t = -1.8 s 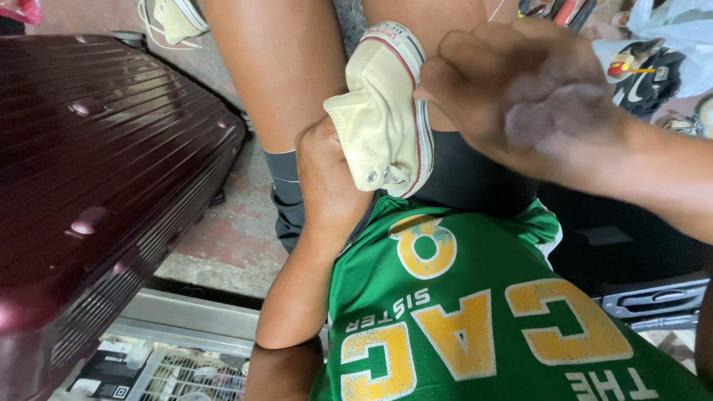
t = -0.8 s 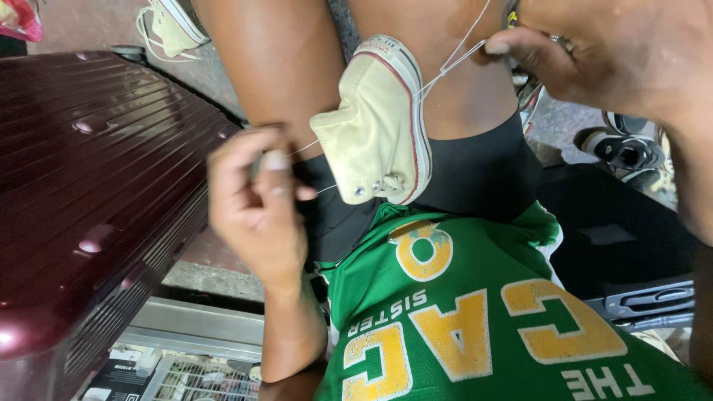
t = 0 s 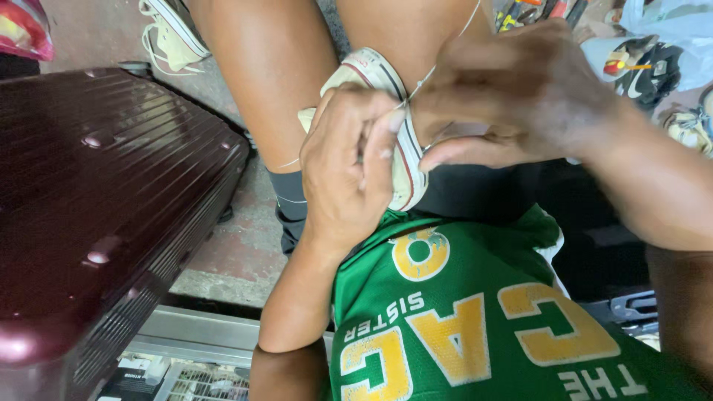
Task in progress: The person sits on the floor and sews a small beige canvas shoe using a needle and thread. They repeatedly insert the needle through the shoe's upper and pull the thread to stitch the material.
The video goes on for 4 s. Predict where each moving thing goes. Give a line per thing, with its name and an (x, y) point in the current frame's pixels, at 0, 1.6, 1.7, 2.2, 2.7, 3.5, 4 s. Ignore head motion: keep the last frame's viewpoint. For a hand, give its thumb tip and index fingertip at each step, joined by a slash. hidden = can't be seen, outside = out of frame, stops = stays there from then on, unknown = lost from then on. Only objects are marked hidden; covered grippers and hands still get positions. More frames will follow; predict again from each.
small beige canvas shoe: (373, 80) (372, 106) (370, 107) (355, 131) (347, 133) (359, 127) (347, 127)
yellow-handled sewing awl: hidden hidden hidden (470, 99) (412, 98) (465, 118) (393, 96)
white sewing thread: (423, 82) (427, 68) (430, 68) (412, 96) (317, 159) (413, 76) (461, 43)
left hand: (386, 117)/(386, 114) (411, 141)/(342, 44) (409, 141)/(337, 42) (290, 172)/(256, 129) (292, 182)/(285, 214) (337, 161)/(299, 134) (312, 161)/(311, 169)

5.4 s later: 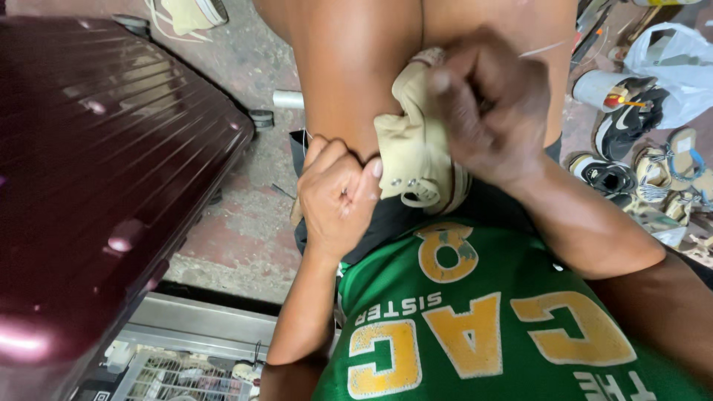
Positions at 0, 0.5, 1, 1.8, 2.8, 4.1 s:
small beige canvas shoe: (416, 136) (431, 143) (430, 132) (427, 132) (429, 128) (491, 125)
yellow-handled sewing awl: hidden (585, 58) (535, 144) (530, 146) hidden (615, 100)
white sewing thread: (539, 50) (508, 73) (516, 69) (516, 69) (516, 69) (321, 111)
left hand: (380, 162)/(357, 192) (430, 177)/(419, 155) (417, 150)/(418, 139) (422, 158)/(424, 140) (439, 161)/(447, 150) (456, 147)/(462, 113)
right hand: (435, 71)/(450, 93) (620, 22)/(578, 45) (500, 126)/(489, 102) (500, 126)/(473, 102) (480, 131)/(486, 101) (579, 101)/(573, 94)

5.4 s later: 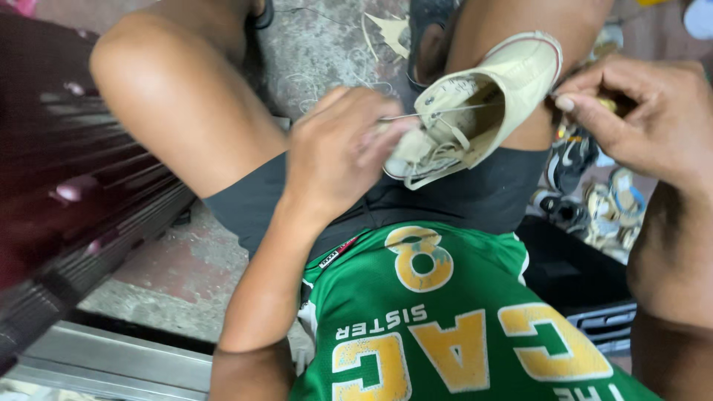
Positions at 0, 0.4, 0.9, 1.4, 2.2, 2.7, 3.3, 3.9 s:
small beige canvas shoe: (485, 109) (464, 102) (409, 113) (414, 120) (409, 112) (406, 113) (404, 113) (414, 84)
yellow-handled sewing awl: (599, 104) (571, 109) (474, 109) (481, 113) hidden hidden hidden hidden
white sewing thread: (429, 113) (408, 127) (494, 73) (498, 77) (479, 82) (481, 75) (473, 100) (459, 102)
left hand: (414, 125)/(406, 98) (395, 123)/(409, 126) (411, 117)/(412, 94) (413, 138)/(417, 114) (415, 129)/(420, 110) (414, 127)/(418, 114) (404, 132)/(412, 108) (434, 135)/(431, 110)
right hand: (568, 96)/(563, 92) (540, 104)/(542, 96) (486, 119)/(489, 106) (497, 125)/(495, 108) (453, 117)/(519, 110) (481, 117)/(492, 111) (480, 116)/(532, 100) (488, 120)/(528, 108)

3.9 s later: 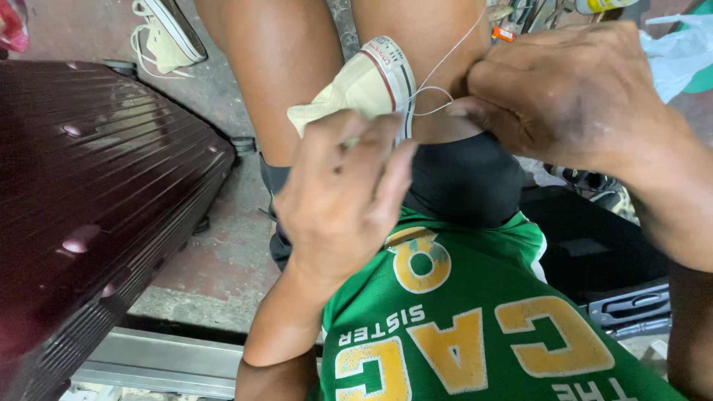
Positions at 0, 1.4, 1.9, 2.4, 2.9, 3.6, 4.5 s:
small beige canvas shoe: (365, 95) (327, 110) (373, 97) (347, 117) (393, 100) (418, 109) (388, 113)
yellow-handled sewing awl: hidden hidden hidden (459, 120) (460, 97) (502, 89) (461, 92)
white sewing thread: (435, 91) (435, 96) (442, 85) (420, 115) (443, 96) (298, 148) (284, 149)
left hand: (397, 143)/(385, 121) (423, 156)/(385, 45) (419, 143)/(364, 19) (295, 148)/(283, 119) (380, 138)/(379, 115) (222, 164)/(207, 206) (387, 134)/(384, 112)
right hand: (463, 112)/(503, 95) outside (568, 63)/(557, 31) (440, 131)/(422, 63) (413, 118)/(411, 45) (441, 116)/(453, 51) (412, 123)/(407, 48)

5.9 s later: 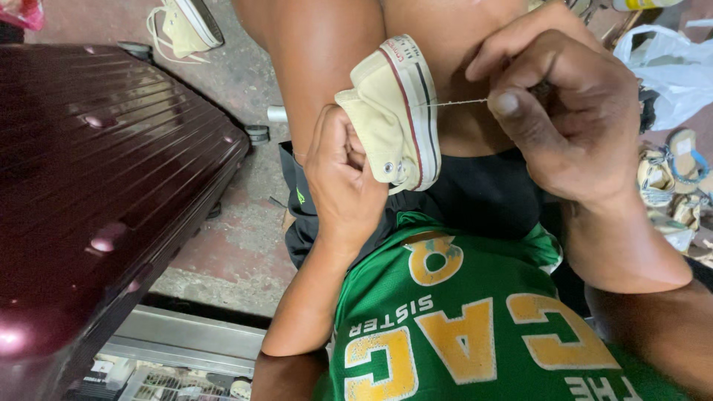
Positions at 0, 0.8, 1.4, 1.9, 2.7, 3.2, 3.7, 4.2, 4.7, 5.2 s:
small beige canvas shoe: (392, 116) (392, 118) (400, 110) (397, 106) (395, 105) (400, 96) (404, 89) (395, 79) (455, 89) (470, 102)
yellow-handled sewing awl: hidden hidden (574, 38) (498, 127) (502, 141) hidden hidden hidden (566, 52) (605, 76)
white sewing thread: (457, 102) (475, 89) (488, 79) (507, 55) (507, 55) (507, 55) (507, 55) (381, 117) (264, 174) (388, 191)
left hand: (387, 131)/(374, 118) (372, 123)/(378, 97) (384, 138)/(399, 119) (391, 114)/(401, 99) (399, 126)/(405, 105) (415, 125)/(415, 105) (421, 118)/(429, 102) (417, 100)/(425, 87) (213, 193)/(199, 182) (365, 196)/(367, 192)
right hand: (493, 88)/(509, 104) (416, 59)/(439, 78) outside/(561, 3) (467, 116)/(452, 93) (467, 118)/(451, 93) (488, 109)/(463, 77) (478, 99)/(462, 70) (444, 63)/(441, 40) (545, 58)/(542, 39) (566, 79)/(564, 56)

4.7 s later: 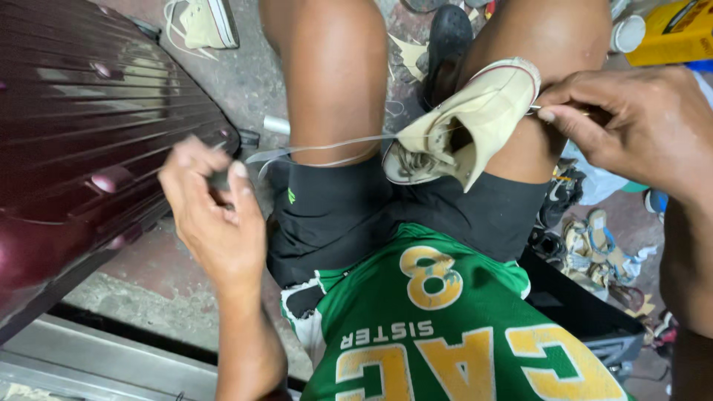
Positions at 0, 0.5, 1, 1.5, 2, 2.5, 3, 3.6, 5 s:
small beige canvas shoe: (474, 123) (487, 133) (452, 133) (437, 135) (435, 131) (437, 130) (429, 132) (441, 106) (429, 113)
yellow-handled sewing awl: (563, 110) (590, 131) (519, 139) (505, 139) hidden hidden hidden (555, 162) hidden
white sewing thread: (323, 146) (441, 178) (347, 154) (344, 154) (349, 156) (512, 127) (507, 122) (521, 130) (533, 139)
left hand: (236, 168)/(226, 153) (395, 193)/(393, 191) (446, 140)/(457, 127) (439, 144)/(447, 128) (437, 152)/(447, 136) (438, 153)/(447, 140) (391, 172)/(405, 149) (475, 158)/(494, 141) (481, 186)/(512, 91)
right hand: (547, 111)/(545, 98) (563, 129)/(562, 112) (533, 151)/(536, 135) (520, 148)/(519, 135) (495, 144)/(513, 135) (494, 137)/(555, 141) (546, 133)/(600, 139) (503, 170)/(547, 156) unknown

